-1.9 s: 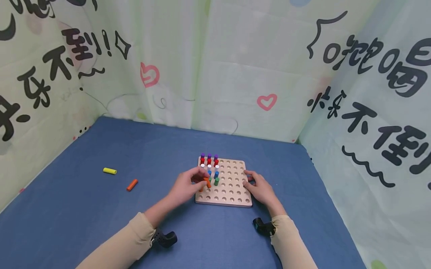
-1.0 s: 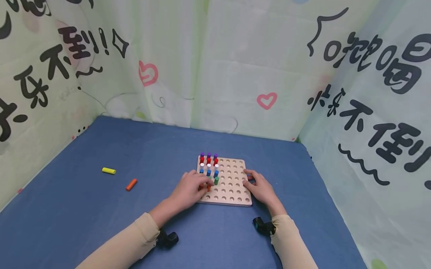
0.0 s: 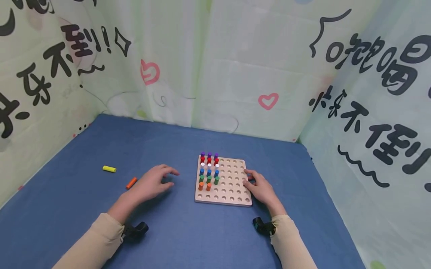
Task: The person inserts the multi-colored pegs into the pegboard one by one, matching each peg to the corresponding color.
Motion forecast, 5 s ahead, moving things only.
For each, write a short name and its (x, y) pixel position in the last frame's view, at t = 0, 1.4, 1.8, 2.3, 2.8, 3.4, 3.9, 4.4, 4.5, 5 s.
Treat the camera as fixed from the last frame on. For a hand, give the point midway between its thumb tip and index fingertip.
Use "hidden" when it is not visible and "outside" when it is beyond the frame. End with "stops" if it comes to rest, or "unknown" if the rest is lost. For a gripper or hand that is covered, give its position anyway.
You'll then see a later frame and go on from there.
orange peg: (131, 183) (134, 182) (135, 177) (137, 176) (146, 180) (169, 174) (189, 175) (205, 178) (207, 179) (215, 186)
left hand: (183, 178) (145, 181) (145, 176) (148, 176) (155, 175) (176, 172) (195, 173) (211, 175) (214, 176) (221, 182)

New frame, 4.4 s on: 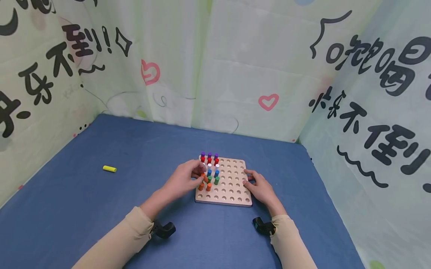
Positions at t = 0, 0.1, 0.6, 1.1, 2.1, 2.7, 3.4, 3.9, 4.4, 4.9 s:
orange peg: (205, 178) (207, 179) (215, 186) stops
left hand: (211, 175) (214, 176) (221, 182) (225, 185) (221, 183) (192, 174) (168, 169) (146, 172) (128, 169) (125, 170)

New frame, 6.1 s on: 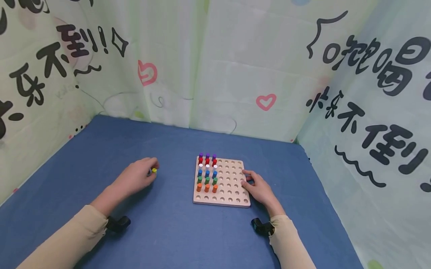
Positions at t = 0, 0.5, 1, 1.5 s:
yellow peg: (154, 170) (176, 176) (192, 185) hidden
left hand: (164, 172) (185, 175) (199, 182) unknown

